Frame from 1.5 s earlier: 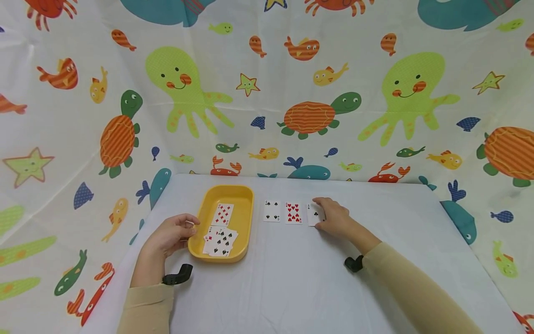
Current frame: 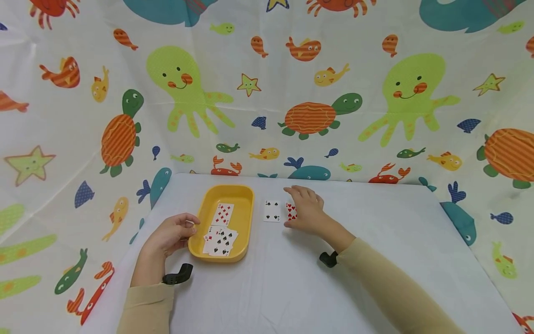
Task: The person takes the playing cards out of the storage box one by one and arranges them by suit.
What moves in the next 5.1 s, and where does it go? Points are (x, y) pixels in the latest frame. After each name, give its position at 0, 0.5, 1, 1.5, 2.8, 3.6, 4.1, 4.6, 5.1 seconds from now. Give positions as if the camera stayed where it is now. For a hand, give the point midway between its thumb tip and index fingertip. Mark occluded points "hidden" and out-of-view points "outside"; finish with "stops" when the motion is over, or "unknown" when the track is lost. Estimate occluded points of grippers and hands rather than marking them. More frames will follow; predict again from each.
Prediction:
right hand: (279, 207) (249, 206) (225, 213) (209, 221) (212, 216) (213, 215) (211, 214) (206, 215) (207, 217)

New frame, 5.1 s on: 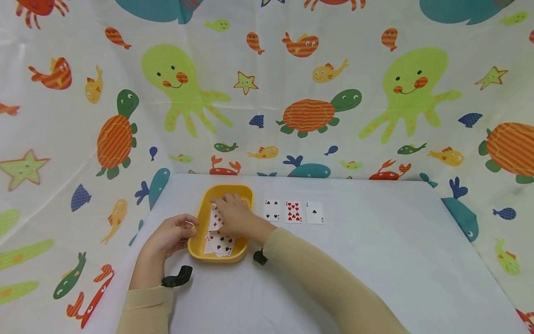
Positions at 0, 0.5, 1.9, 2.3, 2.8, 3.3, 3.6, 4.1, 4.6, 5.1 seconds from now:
nine of diamonds playing card: (218, 217) (223, 216) (236, 219) (249, 219) (264, 220) (281, 220) (293, 219) (312, 221) (326, 221) (334, 216)
right hand: (206, 217) (211, 217) (227, 218) (239, 219) (255, 221) (273, 219) (285, 219) (305, 221) (321, 221) (329, 216)

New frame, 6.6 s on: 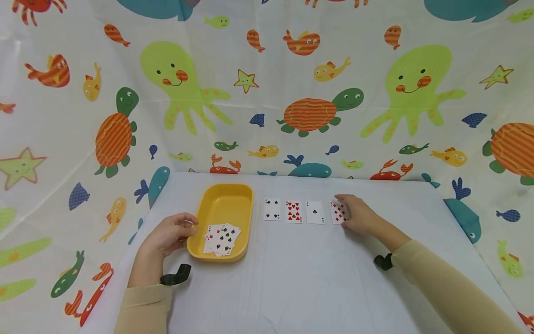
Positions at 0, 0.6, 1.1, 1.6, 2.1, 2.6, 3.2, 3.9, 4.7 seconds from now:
right hand: (333, 211) (323, 205) (291, 207) (256, 216) (228, 223) (205, 232) (201, 234) (212, 240) (207, 237)

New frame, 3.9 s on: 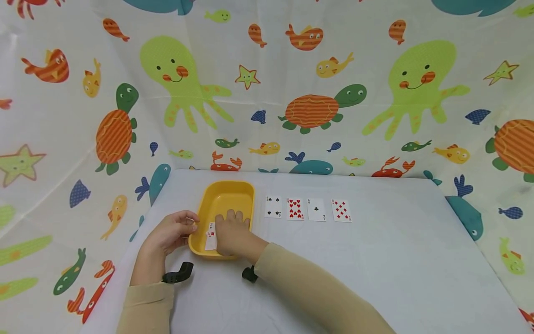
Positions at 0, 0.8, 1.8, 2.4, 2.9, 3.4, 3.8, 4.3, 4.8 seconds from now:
seven of spades playing card: hidden (217, 236) (213, 234) (212, 231) (219, 229) (234, 228) (254, 228) (268, 229) (271, 235)
right hand: (213, 237) (208, 234) (199, 232) (196, 231) (204, 229) (222, 227) (241, 226) (257, 227) (261, 235)

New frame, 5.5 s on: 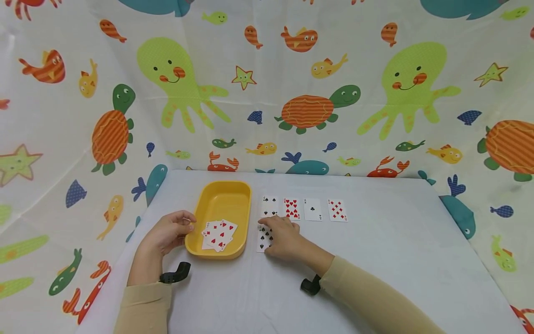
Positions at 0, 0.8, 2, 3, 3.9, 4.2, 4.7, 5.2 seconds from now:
right hand: (256, 238) (247, 226) (203, 229) (207, 234) (205, 230) stops

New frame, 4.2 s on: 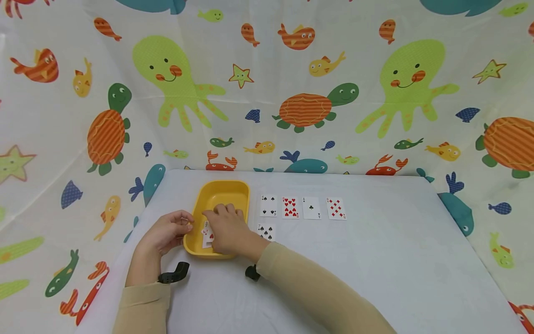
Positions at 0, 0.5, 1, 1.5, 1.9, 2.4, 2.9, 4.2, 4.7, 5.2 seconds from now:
five of hearts playing card: (213, 233) (211, 231) (215, 229) (217, 228) (235, 226) (253, 223) (272, 228) (288, 236) stops
right hand: (202, 230) (199, 229) (202, 229) (203, 229) (221, 227) (238, 224) (260, 227) (281, 236) (282, 235) (282, 231)

